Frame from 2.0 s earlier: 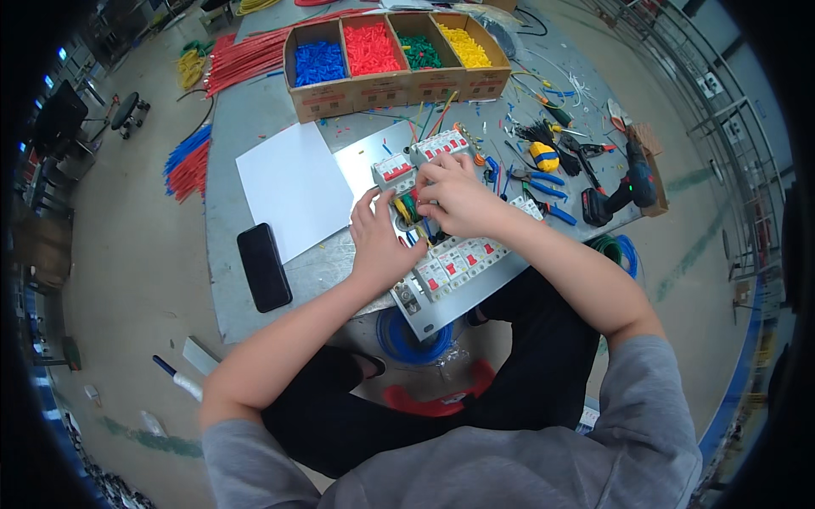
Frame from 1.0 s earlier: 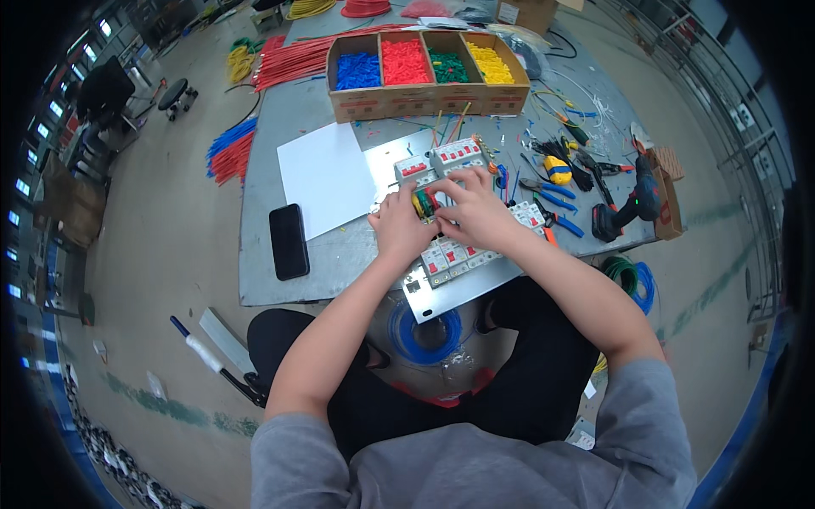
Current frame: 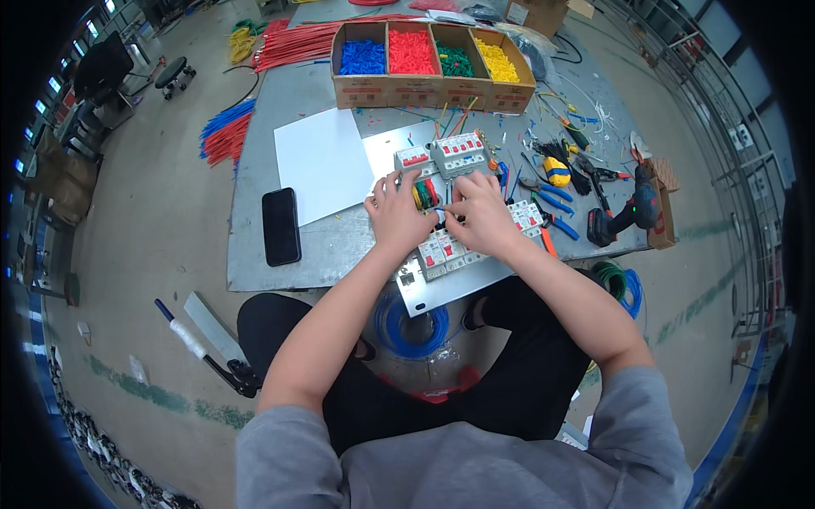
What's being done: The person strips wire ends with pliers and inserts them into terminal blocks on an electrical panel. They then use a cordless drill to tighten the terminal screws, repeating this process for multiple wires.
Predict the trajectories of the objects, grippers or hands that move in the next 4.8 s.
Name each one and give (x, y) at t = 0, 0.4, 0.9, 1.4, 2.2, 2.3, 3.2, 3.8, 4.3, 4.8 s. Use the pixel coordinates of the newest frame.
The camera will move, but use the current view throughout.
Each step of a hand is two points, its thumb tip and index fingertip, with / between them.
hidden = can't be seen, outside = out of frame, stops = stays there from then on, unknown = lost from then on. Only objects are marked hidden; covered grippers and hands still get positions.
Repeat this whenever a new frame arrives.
metal electrical panel with circuit breakers: (443, 214) (443, 214) (443, 214) (443, 214) (443, 214) (443, 214) (448, 201) (455, 203) (464, 224) (459, 229)
left hand: (432, 216)/(415, 174) (432, 217)/(416, 172) (427, 205)/(418, 169) (436, 212)/(441, 212) (440, 204)/(447, 201) (439, 206)/(446, 205) (435, 197)/(442, 200) (438, 200)/(444, 200) (445, 222)/(448, 221) (458, 237)/(458, 240)
right hand: (451, 218)/(452, 215) (451, 227)/(453, 227) (443, 219)/(454, 226) (449, 217)/(457, 222) (461, 198)/(457, 207) (460, 203)/(457, 212) (456, 209)/(463, 210) (463, 214)/(463, 213) (468, 237)/(473, 238) (479, 246)/(483, 245)

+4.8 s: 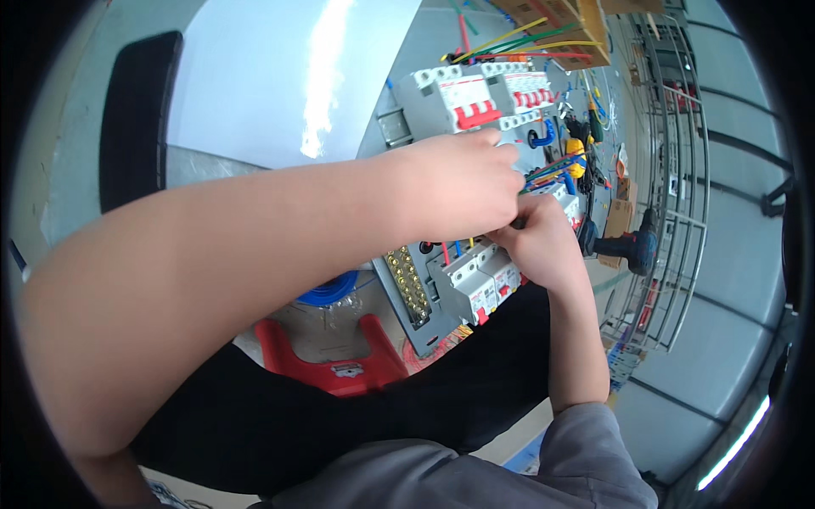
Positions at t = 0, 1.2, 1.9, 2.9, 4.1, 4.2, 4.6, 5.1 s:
blue and black cordless drill: (635, 247) (635, 247) (635, 247) (635, 247) (652, 319) (649, 312) (637, 311) (637, 308)
left hand: (464, 208)/(460, 210) (467, 204)/(465, 205) (477, 194)/(480, 177) (491, 139)/(514, 147) (457, 222)/(454, 224) stops
right hand: (484, 227)/(485, 225) (488, 213)/(487, 230) (474, 208)/(474, 205) (604, 283)/(616, 278) (631, 347)/(641, 316) (619, 346)/(627, 318) (604, 348)/(613, 317) (629, 336)/(635, 285)

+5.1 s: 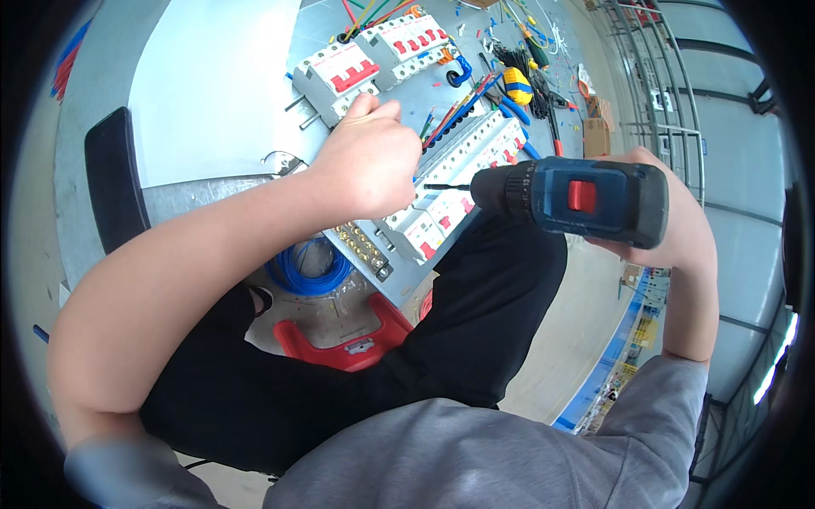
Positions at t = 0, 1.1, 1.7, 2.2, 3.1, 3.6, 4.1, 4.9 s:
blue and black cordless drill: (579, 200) (606, 166) stops
left hand: (393, 173)/(394, 174) (347, 92)/(360, 84) (376, 158)/(373, 134) (396, 160)/(380, 92) (394, 151)/(378, 139) (393, 149)/(383, 128) (396, 131)/(379, 118) (390, 136)/(389, 130)
right hand: (602, 240)/(587, 183) (584, 152)/(590, 145) (573, 190)/(571, 193) (423, 128)/(421, 109) (432, 127)/(436, 125) (422, 170)/(424, 158) (414, 132)/(415, 130) (434, 151)/(433, 146)

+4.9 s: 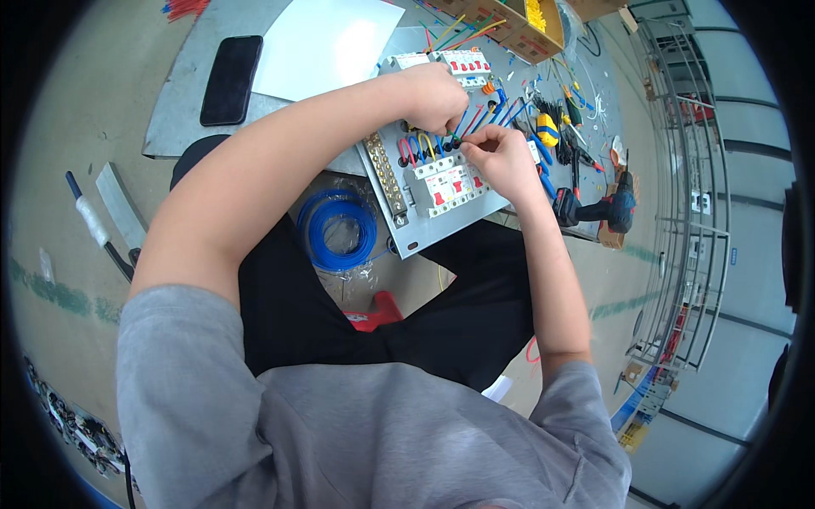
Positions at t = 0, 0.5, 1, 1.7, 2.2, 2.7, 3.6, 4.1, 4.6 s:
left hand: (435, 131)/(436, 128) (435, 130)/(439, 128) (436, 130)/(437, 127) (437, 126)/(437, 120) (437, 115)/(438, 116) (432, 114)/(430, 116) (436, 146)/(436, 150) (436, 153)/(442, 157) (438, 155)/(441, 157)
right hand: (465, 146)/(465, 145) (460, 134)/(455, 139) (462, 154)/(460, 153) (459, 136)/(453, 140) (456, 141)/(456, 139) (448, 141)/(450, 136) (574, 231)/(564, 241) (608, 204)/(608, 203) (606, 252)/(608, 217)

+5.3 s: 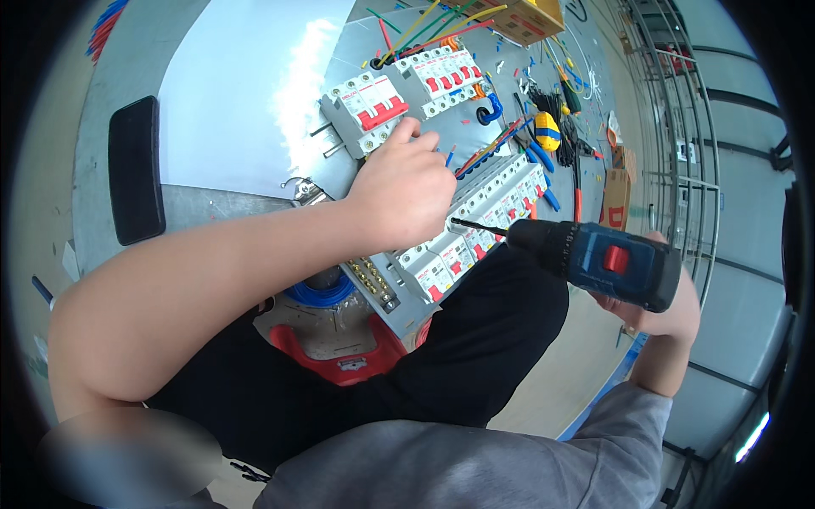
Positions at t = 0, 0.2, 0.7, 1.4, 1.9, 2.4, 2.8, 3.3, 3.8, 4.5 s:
blue and black cordless drill: (605, 261) (597, 260) (607, 255) (634, 231) (619, 210) (614, 209) (627, 214) stops
left hand: (419, 202)/(427, 205) (419, 201)/(424, 203) (415, 203)/(419, 201) (407, 179)/(404, 167) (392, 186)/(391, 184) (383, 177)/(395, 175) (396, 157)/(392, 139) (413, 178)/(388, 148) (423, 177)/(398, 149) (418, 165)/(385, 144)
right hand: (600, 307)/(604, 263) (603, 294)/(607, 260) (623, 266)/(612, 223) (622, 214)/(627, 207) (606, 196)/(610, 191) (586, 202)/(594, 202) (596, 238)/(598, 222) (439, 153)/(441, 146) (425, 144)/(431, 145) (452, 186)/(451, 183)

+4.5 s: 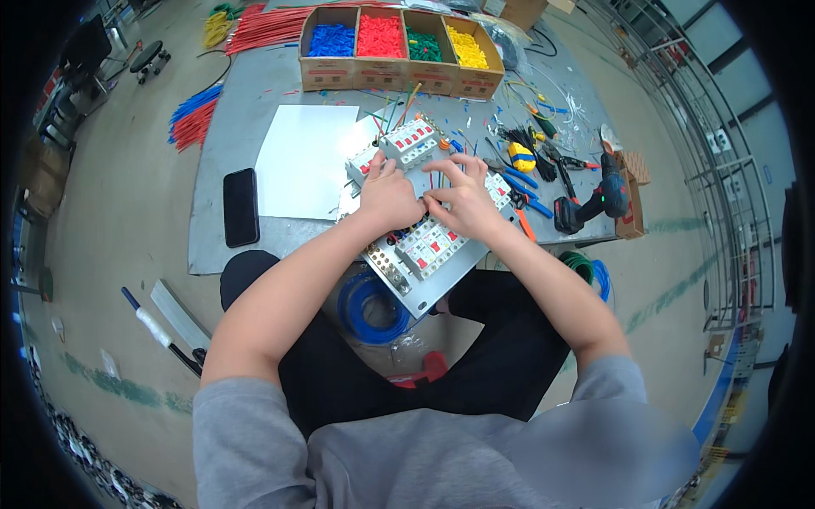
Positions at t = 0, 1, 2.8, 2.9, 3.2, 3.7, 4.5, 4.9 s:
blue and black cordless drill: (606, 195) (606, 195) (606, 195) (606, 195) (606, 195) (606, 195) (606, 195) (630, 189)
left hand: (418, 200)/(397, 193) (420, 197)/(413, 194) (414, 186)/(412, 187) (414, 187)/(412, 189) (411, 189)/(410, 194) (410, 197)/(415, 199) (423, 212)/(424, 222) (427, 212)/(426, 221)
right hand: (432, 202)/(432, 201) (431, 195)/(437, 195) (440, 204)/(439, 201) (441, 205)/(440, 201) (440, 206)/(437, 204) (439, 211)/(440, 210) (605, 217)/(612, 210) (623, 192)/(620, 179)

